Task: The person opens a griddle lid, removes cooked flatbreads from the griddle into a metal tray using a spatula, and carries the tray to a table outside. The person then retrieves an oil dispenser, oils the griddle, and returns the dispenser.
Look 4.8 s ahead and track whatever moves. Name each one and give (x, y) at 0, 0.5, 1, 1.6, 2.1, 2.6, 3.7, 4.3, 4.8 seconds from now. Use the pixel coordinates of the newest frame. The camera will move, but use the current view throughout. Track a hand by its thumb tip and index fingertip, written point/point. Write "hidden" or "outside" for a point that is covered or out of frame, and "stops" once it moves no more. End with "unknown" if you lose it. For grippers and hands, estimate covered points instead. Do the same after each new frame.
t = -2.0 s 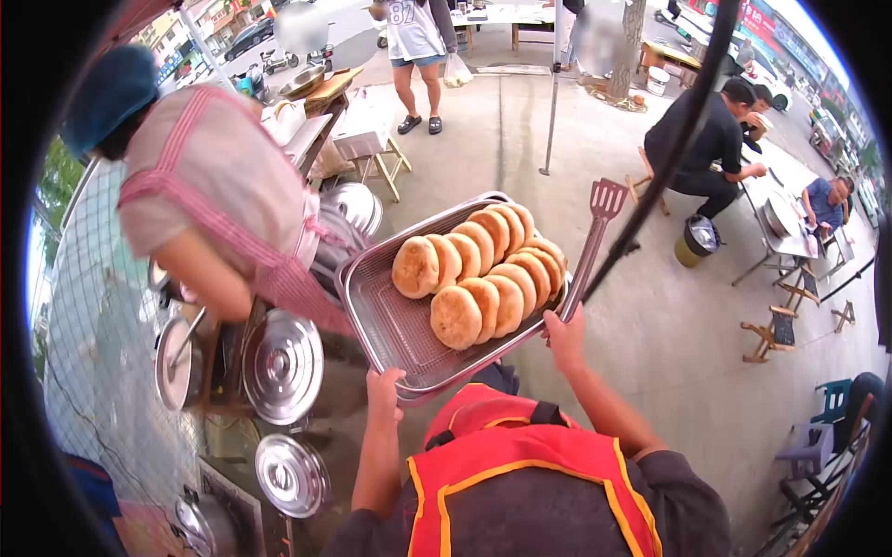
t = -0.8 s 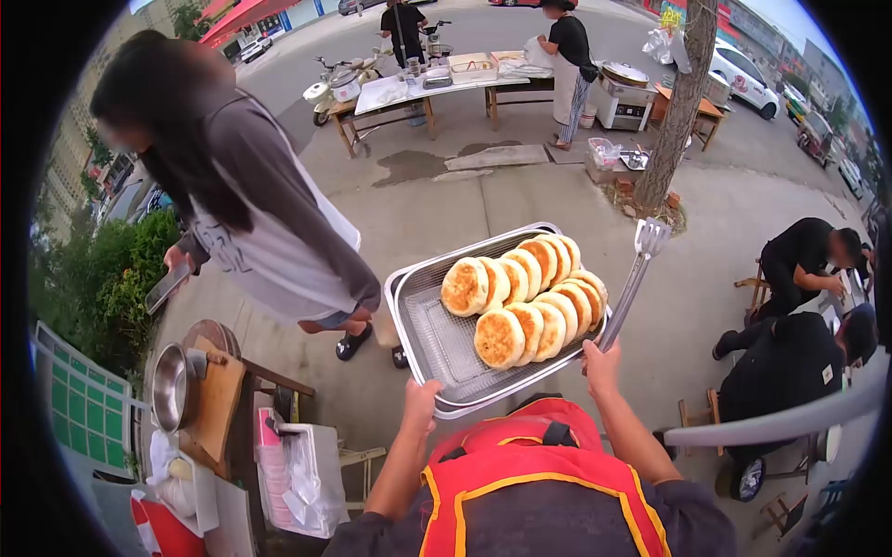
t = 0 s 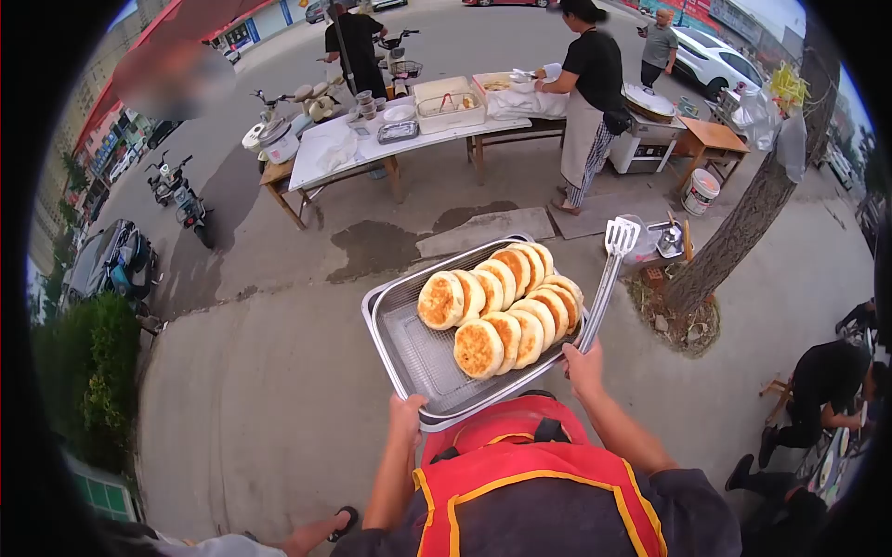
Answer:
metal mesh tray of flatbreads: (472, 329) (458, 170) (458, 111) (448, 72) (449, 77) (455, 79) hidden hidden hidden
slotted metal spatula tongs: (605, 288) (531, 145) (509, 95) (483, 66) (480, 74) (485, 64) (634, 159) (635, 175) (648, 178)
left hand: (422, 401)/(420, 385) (429, 208)/(426, 204) (437, 128)/(437, 127) (429, 81)/(429, 82) (430, 83)/(431, 84) (431, 81)/(427, 84) (630, 159)/(627, 160) (632, 175)/(631, 173) (645, 177)/(644, 176)
right hand: (565, 347)/(576, 343) (513, 177)/(520, 175) (494, 114)/(499, 113) (471, 78)/(473, 78) (469, 83)/(472, 84) (481, 76)/(484, 76) (638, 181)/(639, 184) (689, 225)/(689, 221) (677, 226)/(674, 229)

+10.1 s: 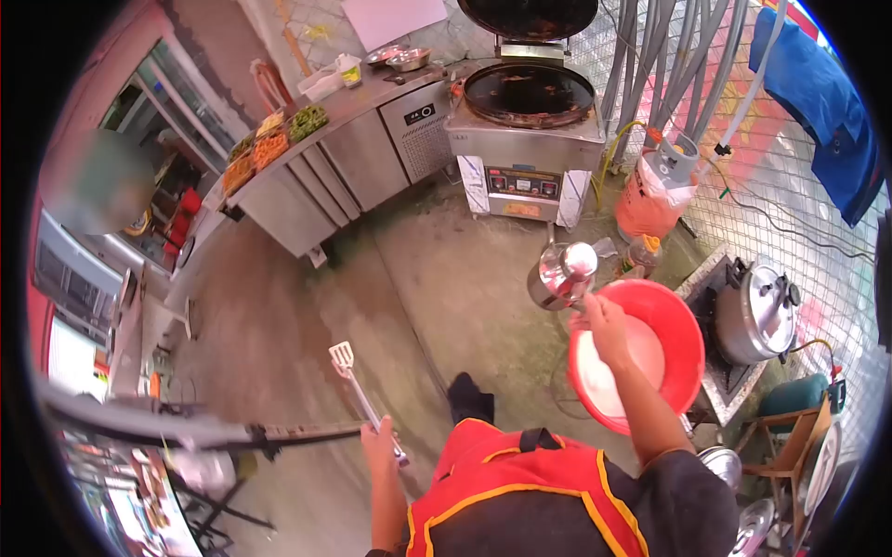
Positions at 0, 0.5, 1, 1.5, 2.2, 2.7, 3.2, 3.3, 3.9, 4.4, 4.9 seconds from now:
slotted metal spatula tongs: (368, 404) (362, 148) (369, 84) (376, 77) stops
steel oil dispenser with spout: (563, 276) (521, 107) (495, 61) (487, 56) (512, 52) (555, 55) (569, 67) (555, 68) (508, 60) (545, 69) (540, 57)
left hand: (387, 419)/(382, 423) (371, 154)/(364, 160) (374, 85)/(363, 88) (393, 67)/(390, 66) (431, 86)/(432, 91) (422, 88)/(424, 92) (437, 79)/(439, 84) (436, 80)/(438, 85) (407, 90)/(409, 95) (420, 83)/(422, 89) (418, 83)/(420, 88)
right hand: (589, 296)/(579, 309) (532, 116)/(528, 127) (498, 63)/(497, 70) (487, 57)/(484, 64) (517, 51)/(522, 57) (555, 50)/(561, 54) (569, 64)/(578, 67) (553, 65)/(560, 69) (510, 55)/(516, 58) (544, 66)/(553, 66) (540, 52)/(549, 56)

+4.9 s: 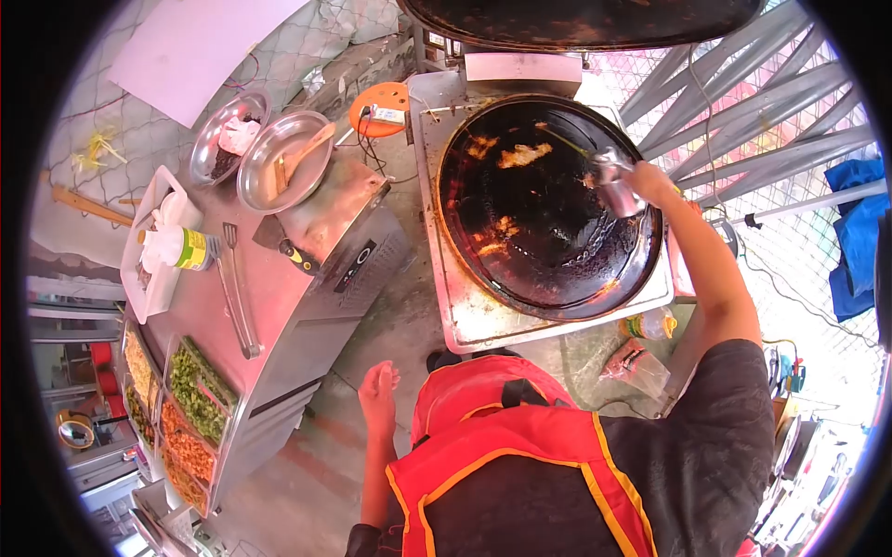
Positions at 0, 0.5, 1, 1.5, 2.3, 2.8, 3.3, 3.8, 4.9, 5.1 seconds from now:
steel oil dispenser with spout: (617, 184) (581, 250) (675, 183) (724, 306) outside outside outside outside outside outside
right hand: (625, 177)/(636, 182) (594, 236)/(609, 249) (681, 210)/(667, 224) (706, 341)/(686, 337) outside outside outside outside outside outside

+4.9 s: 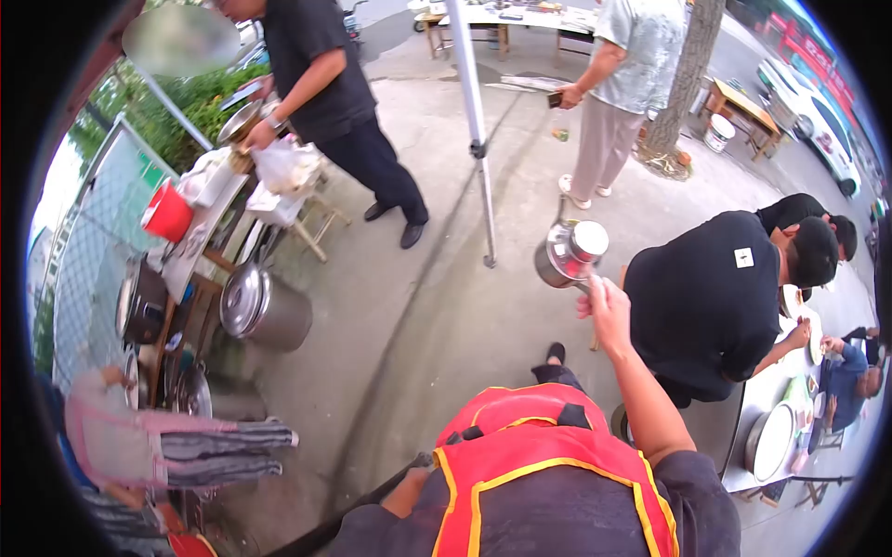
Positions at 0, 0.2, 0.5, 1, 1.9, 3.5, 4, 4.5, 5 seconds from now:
steel oil dispenser with spout: (570, 253) (567, 182) (556, 108) (532, 49) (561, 23) hidden (672, 97) (672, 97) hidden
left hand: (425, 474)/(425, 476) (439, 384)/(441, 388) (494, 213)/(491, 217) (523, 100)/(522, 104) (499, 38)/(498, 41) unknown
right hand: (593, 281)/(586, 294) (589, 198)/(586, 215) (573, 117)/(572, 131) (544, 54)/(545, 64) (563, 27)/(559, 31) unknown

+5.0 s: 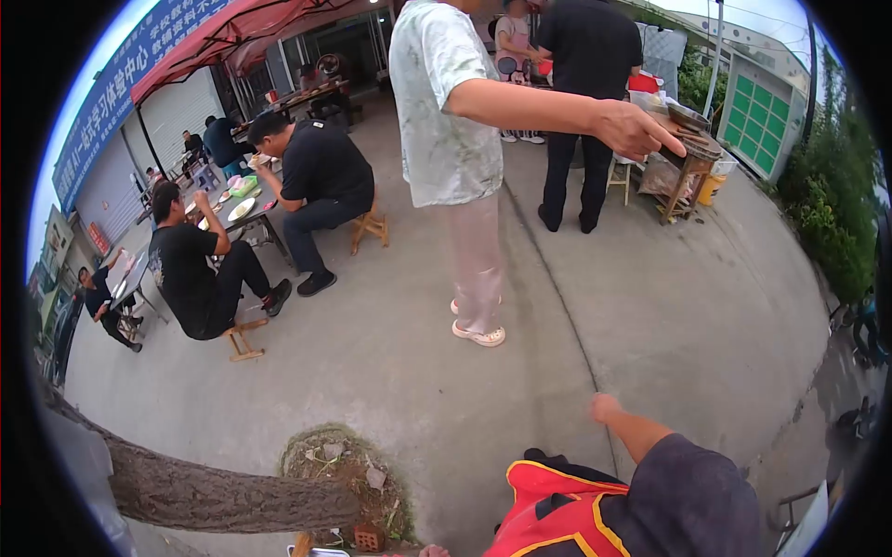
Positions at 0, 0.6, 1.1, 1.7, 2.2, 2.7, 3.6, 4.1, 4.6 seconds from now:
left hand: (428, 537)/(431, 536) (420, 397)/(420, 399) (358, 276)/(356, 279) (369, 139)/(370, 141) (395, 110)/(396, 113) (399, 108)/(399, 112) (385, 111)/(384, 111) (377, 101)/(377, 101) (385, 89)/(384, 90)
right hand: (589, 409)/(594, 406) (648, 386)/(651, 389) (531, 342)/(536, 345) (386, 173)/(390, 177) (428, 134)/(431, 138) (438, 100)/(440, 103) (425, 73)/(426, 74) (430, 89)/(432, 90) (422, 80)/(423, 81)

